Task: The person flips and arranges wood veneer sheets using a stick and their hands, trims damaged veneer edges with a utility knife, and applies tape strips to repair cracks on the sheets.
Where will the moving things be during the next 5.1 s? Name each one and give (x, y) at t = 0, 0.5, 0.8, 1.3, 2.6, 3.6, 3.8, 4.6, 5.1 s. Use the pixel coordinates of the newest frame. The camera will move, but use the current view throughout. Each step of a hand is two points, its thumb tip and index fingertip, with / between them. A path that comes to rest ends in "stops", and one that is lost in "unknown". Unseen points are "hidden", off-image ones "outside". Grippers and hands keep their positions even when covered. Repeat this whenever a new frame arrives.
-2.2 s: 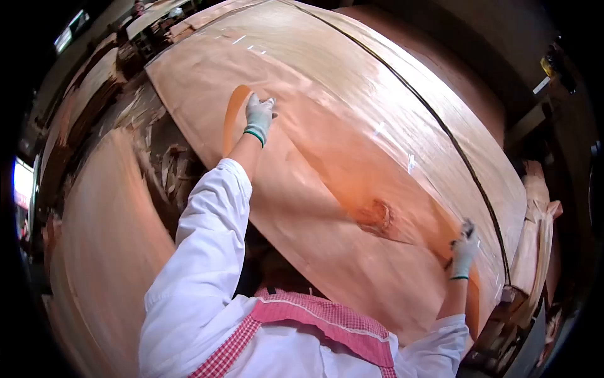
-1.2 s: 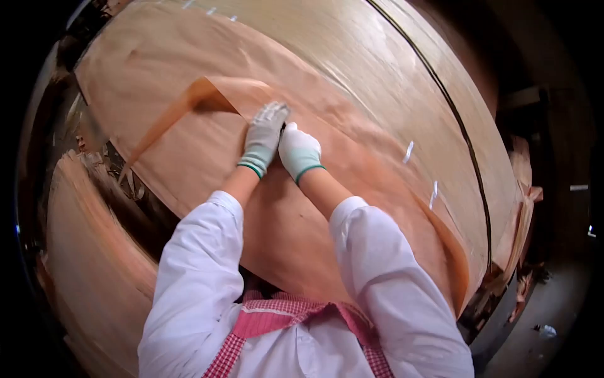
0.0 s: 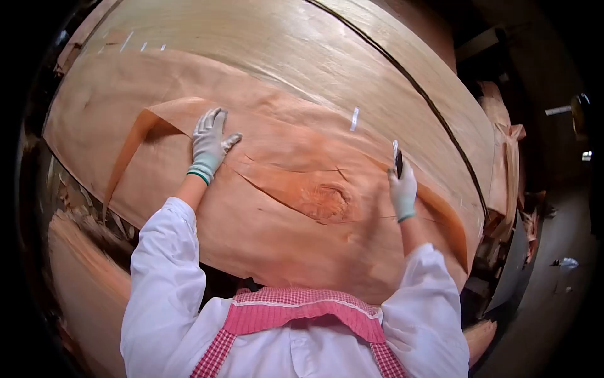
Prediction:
long wood veneer strip: (311, 180) (307, 187) (291, 206) (289, 228) (280, 225) stops
dark utility knife: (399, 163) (410, 245) (373, 269) (380, 269) (465, 214) (413, 268) (376, 262) (297, 227) (245, 196)
white tape strip: (558, 111) (558, 111) (558, 111) (558, 111) (505, 183) (406, 256) (339, 241) (259, 197) (227, 159)
left hand: (237, 134)/(224, 112) (234, 149)/(233, 143) (210, 173)/(203, 172) (208, 235)/(216, 228) (539, 162)/(533, 168) (431, 229)/(425, 182) (349, 196)/(341, 155) (241, 167)/(248, 165) (220, 130)/(219, 123)
right hand: (388, 172)/(394, 162) (408, 241)/(412, 234) (376, 274)/(377, 266) (378, 272)/(380, 268) (469, 197)/(465, 194) (406, 255)/(396, 254) (363, 249)/(354, 247) (278, 221)/(277, 224) (232, 182)/(232, 188)

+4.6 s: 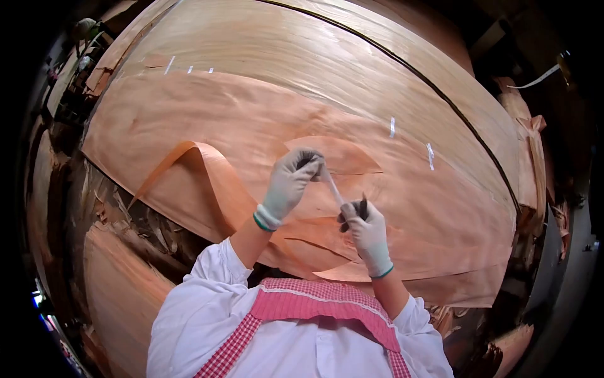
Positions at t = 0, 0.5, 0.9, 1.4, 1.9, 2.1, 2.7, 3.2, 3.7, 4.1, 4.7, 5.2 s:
long wood veneer strip: (321, 236) (321, 236) (321, 236) (321, 236) (321, 236) (321, 236) (321, 236) (343, 231) (403, 281) (430, 289) (447, 242) (461, 246)
dark utility knife: (361, 210) (308, 194) (311, 191) (366, 188) (413, 173) (391, 163) (418, 220) (403, 284) (421, 317) (440, 322) (435, 335) (431, 344)
white tape strip: (331, 184) (289, 163) (291, 164) (286, 144) (286, 144) (286, 144) (286, 144) (286, 144) (286, 144) (286, 144) hidden hidden
left hand: (315, 161)/(320, 160) (281, 139)/(280, 133) (287, 150)/(281, 132) (335, 191)/(340, 173) (376, 178)/(380, 167) (343, 147)/(344, 130) (336, 146)/(341, 136) (357, 237)/(365, 232) (416, 314)/(418, 311) (456, 329)/(463, 324) (460, 299)/(469, 294) (475, 276)/(484, 259)
right hand: (346, 205)/(344, 210) (296, 183)/(296, 188) (302, 189)/(303, 191) (365, 191)/(367, 192) (406, 177)/(408, 177) (383, 163)/(383, 165) (410, 217)/(410, 220) (402, 274)/(403, 278) (425, 314)/(420, 308) (438, 322)/(438, 320) (411, 305)/(412, 301) (430, 337)/(429, 340)

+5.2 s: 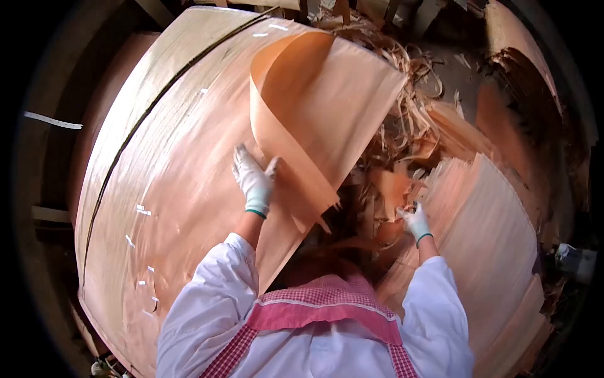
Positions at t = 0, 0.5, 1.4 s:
long wood veneer strip: (276, 132) (331, 98) outside
dark utility knife: (414, 208) (446, 216) (472, 27)
left hand: (278, 160)/(248, 144) (307, 113)/(298, 95) outside
right hand: (399, 210)/(408, 207) (440, 210)/(438, 214) (466, 23)/(465, 24)

